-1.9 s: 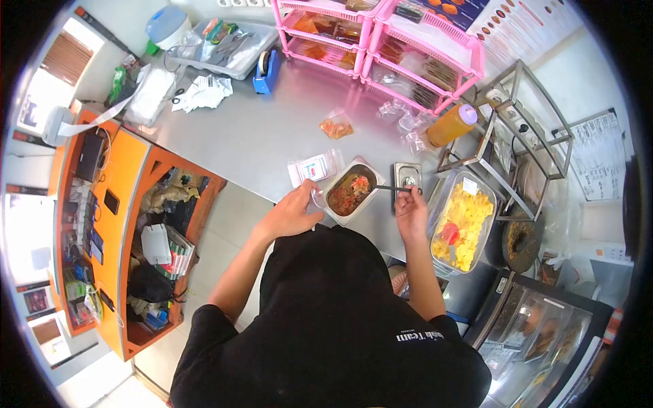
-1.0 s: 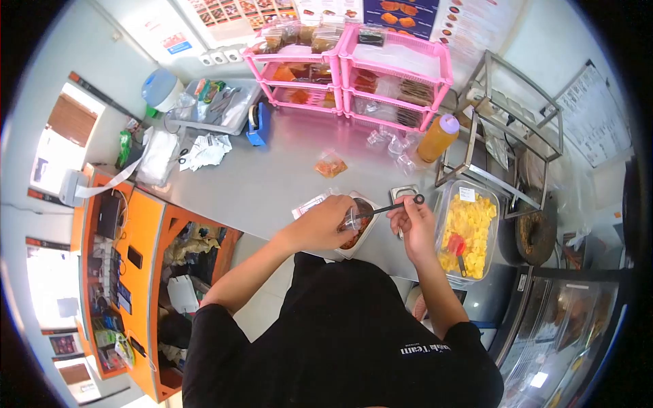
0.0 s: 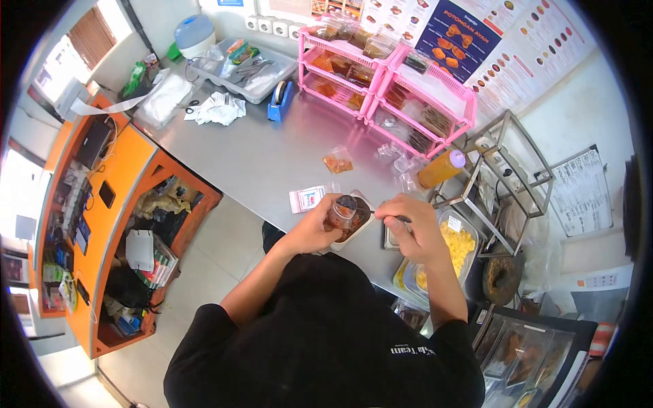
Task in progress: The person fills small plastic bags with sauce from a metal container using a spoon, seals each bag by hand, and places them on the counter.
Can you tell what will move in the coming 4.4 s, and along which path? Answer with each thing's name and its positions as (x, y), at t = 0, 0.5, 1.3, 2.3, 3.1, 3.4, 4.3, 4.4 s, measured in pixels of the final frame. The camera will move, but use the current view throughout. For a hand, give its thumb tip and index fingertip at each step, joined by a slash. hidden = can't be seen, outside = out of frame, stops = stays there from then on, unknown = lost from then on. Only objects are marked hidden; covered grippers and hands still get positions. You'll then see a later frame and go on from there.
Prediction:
black long-handled spoon: (374, 213) (385, 209) (356, 213) stops
small clear zip bag: (341, 213) (322, 212) (352, 217) (305, 248) (291, 261) (281, 262) (281, 232) (283, 221)
left hand: (340, 231)/(344, 198) (320, 225)/(325, 198) (350, 226)/(343, 192) (299, 258)/(296, 232) (284, 266)/(289, 264) (272, 262)/(276, 260) (274, 233)/(275, 232) (276, 218)/(275, 220)
right hand: (385, 219)/(381, 214) (419, 201)/(406, 204) (376, 213)/(360, 219) (316, 249)/(317, 242) (292, 250)/(291, 246) (285, 254)/(284, 251) (289, 224)/(288, 224) (290, 214)/(289, 213)

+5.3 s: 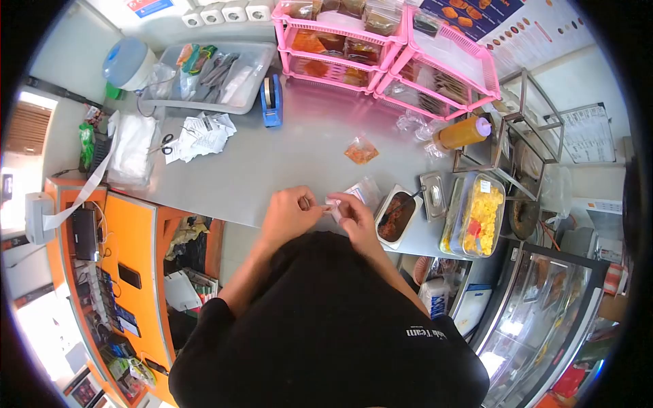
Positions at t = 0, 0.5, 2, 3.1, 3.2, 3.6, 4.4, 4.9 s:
small clear zip bag: (324, 208) (320, 203) (350, 202) (347, 212) (351, 214) (356, 207) (363, 150) (363, 150)
left hand: (319, 207)/(310, 208) (321, 201)/(312, 190) (349, 207)/(350, 189) (354, 218)/(358, 211) (352, 215)/(355, 209) (341, 209)/(342, 203) (332, 202)/(329, 198) (353, 213)/(349, 205)
right hand: (335, 216)/(333, 204) (320, 210)/(326, 205) (379, 205)/(380, 196) (373, 221)/(372, 215) (374, 218)/(375, 213) (379, 210)/(378, 205) (443, 179)/(448, 172) (429, 150)/(427, 144)

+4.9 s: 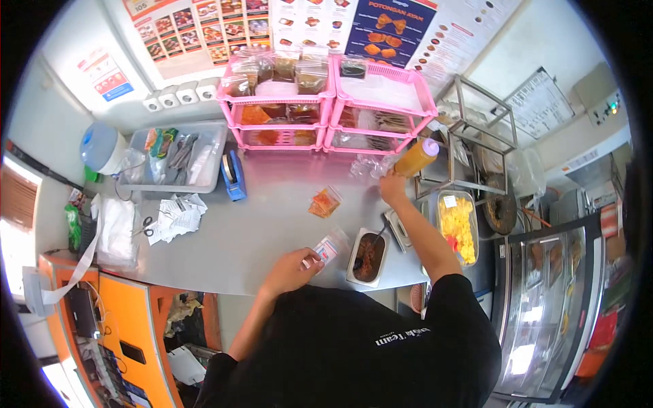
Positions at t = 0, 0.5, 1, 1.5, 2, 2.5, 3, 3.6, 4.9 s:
black long-handled spoon: (374, 242) (374, 242) (374, 242) (374, 242) (372, 249) (393, 261) (392, 266) (389, 256) (382, 253)
small clear zip bag: (385, 173) (340, 244) (329, 266) (319, 271) (329, 273) (345, 285) (351, 287) (352, 286) (345, 284)
left hand: (321, 265)/(317, 258) (341, 244)/(342, 234) (333, 274)/(333, 249) (323, 286)/(323, 272) (338, 287)/(332, 273) (357, 288)/(346, 284) (362, 286)/(354, 285) (363, 286)/(352, 283) (356, 290)/(342, 284)
right hand: (387, 186)/(384, 181) (350, 253)/(350, 248) (342, 272)/(341, 270) (394, 227)/(406, 223) (361, 244)/(365, 244) (386, 267)/(382, 263) (389, 271)/(386, 269) (395, 244)/(388, 250) (400, 234)/(393, 240)

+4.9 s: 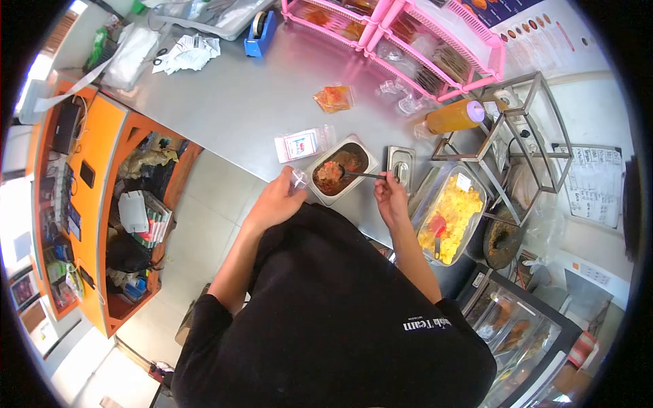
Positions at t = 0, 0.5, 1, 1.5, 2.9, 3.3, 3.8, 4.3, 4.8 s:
black long-handled spoon: (359, 174) (368, 169) (384, 163) (391, 161) (354, 191) (382, 161) (366, 159) stops
small clear zip bag: (298, 180) (309, 175) (328, 171) (347, 165) (323, 180) (304, 174) (340, 175) (350, 179) (339, 177)
left hand: (305, 193)/(296, 178) (314, 187)/(307, 166) (327, 182)/(323, 157) (346, 175)/(346, 152) (327, 195)/(329, 172) (308, 184)/(307, 160) (341, 182)/(337, 151) (345, 187)/(343, 157) (339, 186)/(335, 158)
right hand: (392, 172)/(381, 174) (394, 165)/(385, 167) (413, 155)/(402, 159) (414, 153)/(401, 156) (372, 198)/(372, 191) (412, 149)/(401, 156) (381, 163)/(363, 170) (375, 163)/(362, 167) (363, 170)/(361, 163)

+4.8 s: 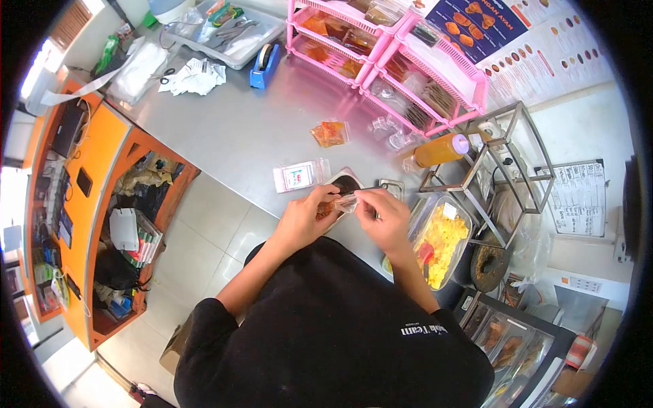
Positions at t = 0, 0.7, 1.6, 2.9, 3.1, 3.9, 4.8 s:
small clear zip bag: (338, 205) (324, 219) (255, 264) (258, 272) (257, 269) (239, 270) (235, 247)
left hand: (336, 213)/(335, 187) (322, 230)/(323, 228) (246, 270)/(251, 268) (249, 268)/(249, 265) (251, 271)/(242, 271) (230, 270)/(226, 267) (216, 263)/(214, 248)
right hand: (360, 198)/(359, 192) (334, 205)/(333, 201) (258, 244)/(258, 241) (262, 260)/(262, 258) (262, 261)/(263, 262) (247, 270)/(241, 260) (253, 239)/(253, 230)

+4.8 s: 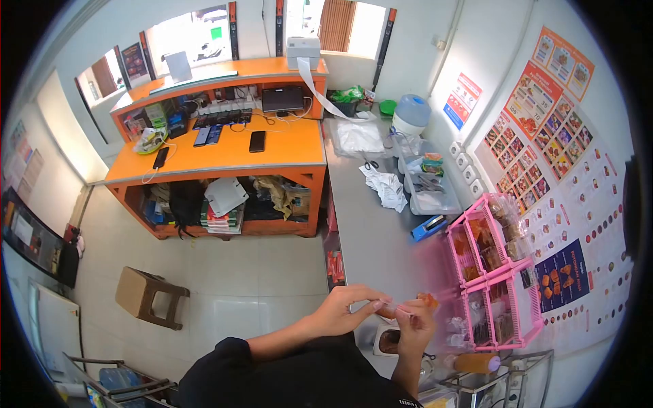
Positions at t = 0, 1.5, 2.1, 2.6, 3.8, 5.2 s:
small clear zip bag: (391, 307) (405, 328) (410, 332) (413, 333) (434, 297) (434, 297)
small clear zip bag: hidden hidden hidden hidden (463, 329) (408, 329)
left hand: (380, 304)/(387, 297) (403, 326)/(407, 320) (399, 331)/(402, 322) (390, 330)/(393, 325) (374, 314)/(372, 309) (405, 320)/(405, 319)
right hand: (394, 313)/(400, 309) (410, 327)/(413, 325) (415, 332)/(418, 331) (416, 336)/(418, 334) (460, 330)/(467, 328) (427, 324)/(426, 317)

